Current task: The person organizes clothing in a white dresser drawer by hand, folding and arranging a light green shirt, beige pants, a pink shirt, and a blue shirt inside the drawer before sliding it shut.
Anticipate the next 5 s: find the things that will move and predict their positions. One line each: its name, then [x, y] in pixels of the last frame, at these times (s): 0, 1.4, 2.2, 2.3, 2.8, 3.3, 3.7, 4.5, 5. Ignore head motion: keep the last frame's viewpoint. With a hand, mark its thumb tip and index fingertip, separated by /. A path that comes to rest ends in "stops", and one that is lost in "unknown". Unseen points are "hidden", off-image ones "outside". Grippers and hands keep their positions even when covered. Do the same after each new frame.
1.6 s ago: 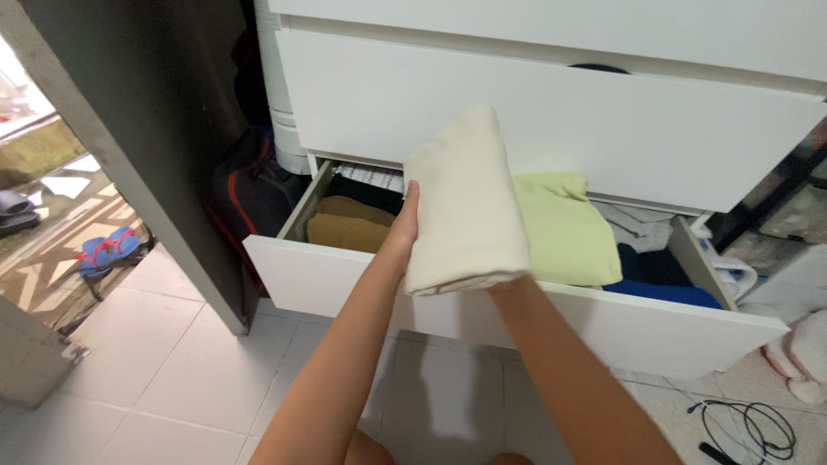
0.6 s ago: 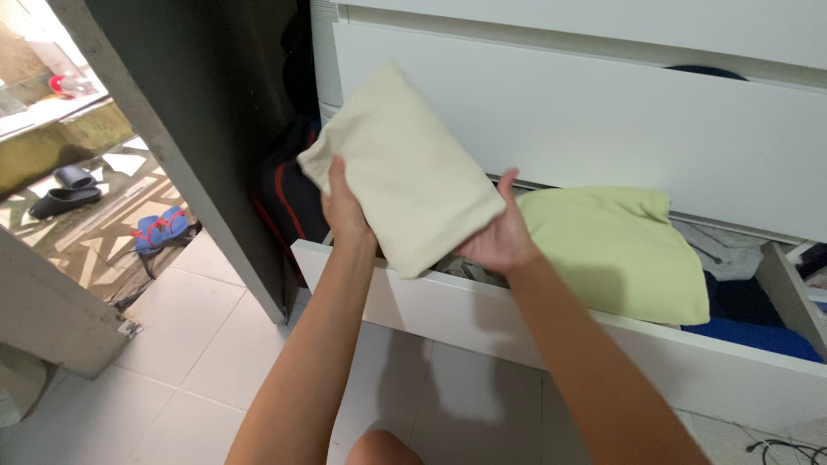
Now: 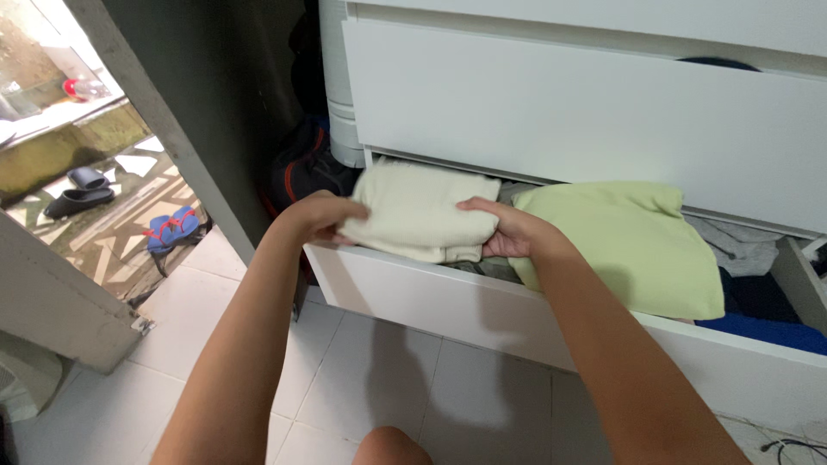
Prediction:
cream folded garment: [421, 211] [408, 213] [423, 229] [417, 226] [411, 248] [422, 250] [425, 260] [419, 258] [406, 241]
left hand: [367, 213]/[360, 217] [369, 261]/[368, 254] [374, 252]/[385, 227] [373, 246]/[391, 204] [376, 253]/[381, 249] [428, 240]/[423, 247] [415, 243]/[415, 249] [431, 251]/[431, 260] [365, 252]/[388, 248]
right hand: [461, 203]/[454, 216] [416, 253]/[411, 266] [446, 238]/[443, 215] [448, 249]/[447, 208] [444, 291]/[440, 268] [426, 245]/[421, 247] [442, 252]/[438, 242] [426, 234]/[434, 218] [447, 269]/[451, 251]

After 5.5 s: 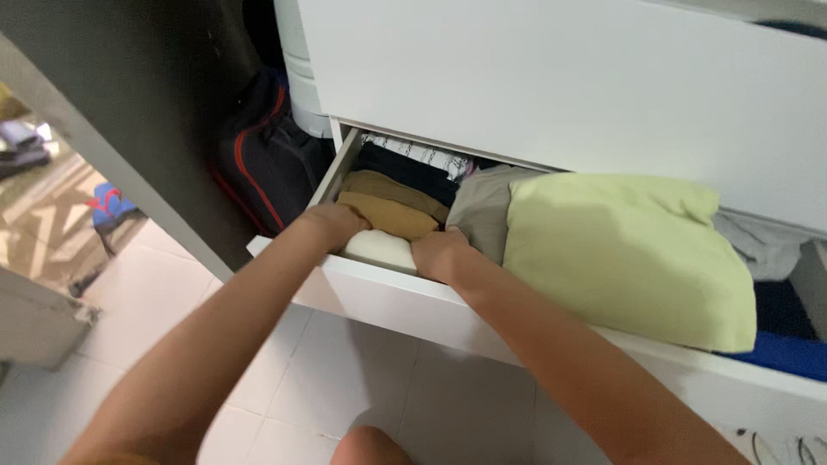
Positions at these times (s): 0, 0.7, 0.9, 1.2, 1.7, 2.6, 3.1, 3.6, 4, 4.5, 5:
cream folded garment: [381, 249] [332, 310] stops
light green shirt: [627, 258] [627, 258] [593, 255] [608, 257] [479, 165] [411, 240] [399, 255] [481, 272] [468, 273] [456, 272] [453, 263]
left hand: [338, 251]/[360, 242] [391, 232]/[398, 217] [534, 258]/[531, 208] [590, 310]/[598, 249] [446, 142]/[492, 120] [320, 214]/[351, 207] [347, 207]/[349, 191] [399, 198]/[384, 159] [475, 246]/[428, 218] [405, 177]/[332, 121] [517, 284]/[574, 236]
right hand: [420, 275]/[417, 269] [478, 247]/[470, 218] [634, 224]/[660, 199] [643, 245]/[644, 245] [471, 258]/[437, 242] [504, 182]/[493, 176] [443, 241]/[424, 201] [611, 264]/[596, 261] [506, 292]/[512, 259] [483, 262]/[491, 230] [606, 200]/[561, 209]

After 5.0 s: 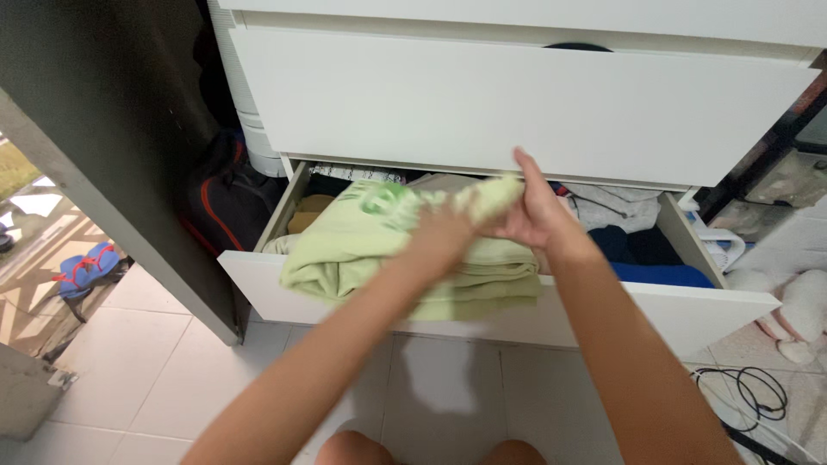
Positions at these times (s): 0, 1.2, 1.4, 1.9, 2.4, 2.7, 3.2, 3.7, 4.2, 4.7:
light green shirt: [401, 245] [428, 243] [430, 239] [405, 247] [398, 246] [407, 246] [361, 163] [353, 218] stops
left hand: [451, 251]/[486, 206] [511, 208]/[491, 201] [396, 180]/[458, 179] [365, 185]/[397, 181] [402, 178]/[381, 188] [399, 196]/[372, 217] [311, 131]/[356, 126] [325, 172]/[335, 185] [350, 187]/[352, 197] [336, 172]/[343, 183]
right hand: [505, 176]/[480, 191] [515, 209]/[529, 204] [483, 177]/[467, 178] [367, 215]/[377, 165] [415, 174]/[428, 163] [425, 200]/[431, 211] [339, 143]/[339, 102] [321, 203]/[328, 172] [370, 181]/[376, 172] [370, 183]/[397, 168]

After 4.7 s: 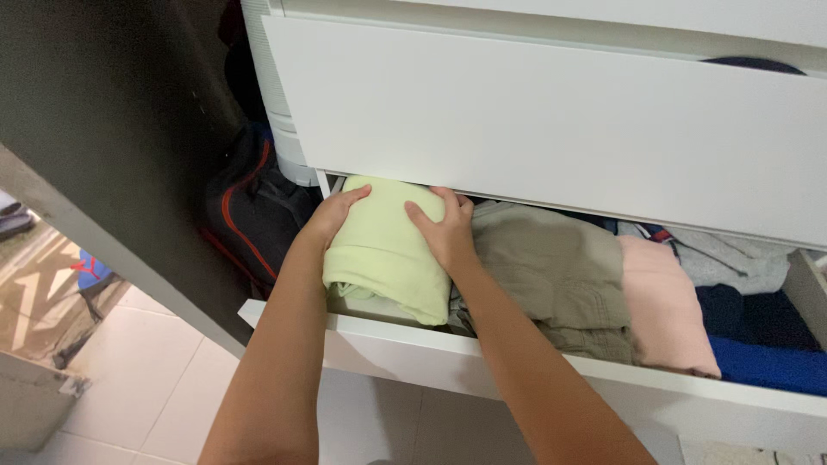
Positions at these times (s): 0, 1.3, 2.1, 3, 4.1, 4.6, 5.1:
beige pants: [549, 278] [549, 278] [549, 278] [549, 278] [549, 278] [527, 270] [523, 260]
left hand: [367, 188]/[374, 199] [362, 188]/[347, 197] [383, 216]/[359, 187] [394, 207]/[374, 198] [431, 242]/[405, 200] [540, 325]/[533, 274] [537, 296]/[529, 273]
right hand: [407, 208]/[439, 188] [427, 203]/[403, 221] [414, 226]/[433, 202] [384, 223]/[389, 195] [428, 286]/[436, 246] [548, 291]/[585, 268] [548, 274]/[567, 278]

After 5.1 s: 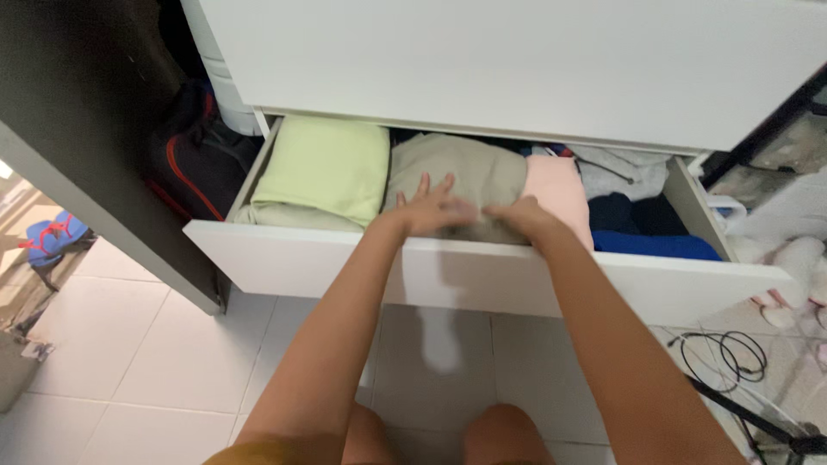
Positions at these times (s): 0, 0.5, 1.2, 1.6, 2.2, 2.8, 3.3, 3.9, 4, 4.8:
beige pants: [455, 185] [448, 133] [314, 187] [301, 184] [313, 181] stops
light blue shirt: hidden [478, 229] [478, 229] [478, 229] [478, 240] [483, 212] [488, 241] [489, 232] [485, 232] [476, 227]
left hand: [471, 220]/[468, 207] [398, 138]/[413, 158] [242, 175]/[224, 148] [325, 152]/[321, 128] [454, 222]/[455, 206] [450, 232]/[424, 194] [447, 236]/[433, 198] [452, 252]/[464, 220] [436, 255]/[449, 231] [446, 261]/[446, 252]
right hand: [486, 209]/[505, 215] [509, 59]/[472, 72] [383, 197]/[384, 199] [433, 207]/[449, 204] [468, 244]/[458, 222] [469, 266]/[466, 266] [472, 259]/[471, 255] [485, 203]/[494, 206] [483, 222]/[494, 225] [459, 245]/[472, 241]

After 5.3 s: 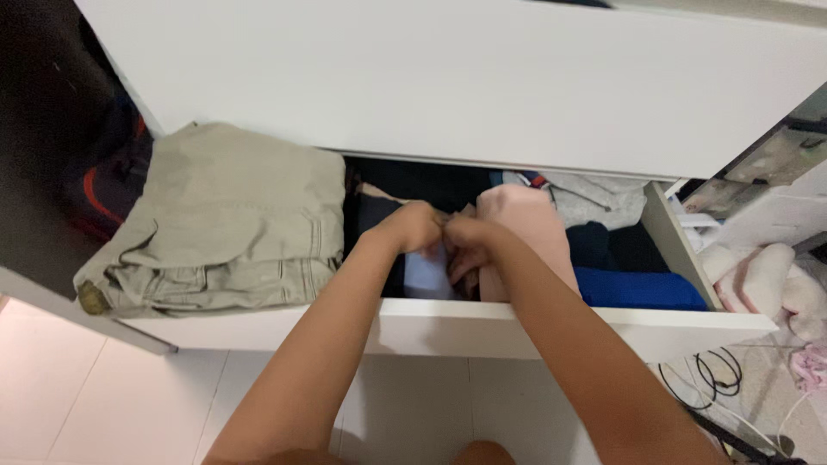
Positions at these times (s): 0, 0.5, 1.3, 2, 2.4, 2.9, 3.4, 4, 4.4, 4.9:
pink shirt: [527, 239] [518, 247] [534, 245] [454, 169] [414, 170] [405, 163] [400, 162] [383, 154] stops
light blue shirt: [426, 269] [430, 244] [445, 275] stops
black folded garment: hidden hidden hidden [518, 278] [518, 278] [510, 273] [499, 277] [502, 271] [507, 267] [485, 274]
left hand: [436, 239]/[438, 245] [471, 273]/[475, 242] [529, 227]/[499, 229] [412, 146]/[434, 148] [385, 167]/[402, 161] [369, 170]/[393, 159] [373, 172]/[397, 159] [344, 167]/[374, 145] stops
right hand: [447, 272]/[458, 259] [510, 237]/[527, 231] [522, 216]/[542, 228] [499, 230]/[492, 223] [506, 282]/[512, 266] [544, 293]/[547, 281] [467, 250]/[468, 259] [462, 221]/[476, 214] [503, 231]/[517, 251] [503, 287]/[454, 283]

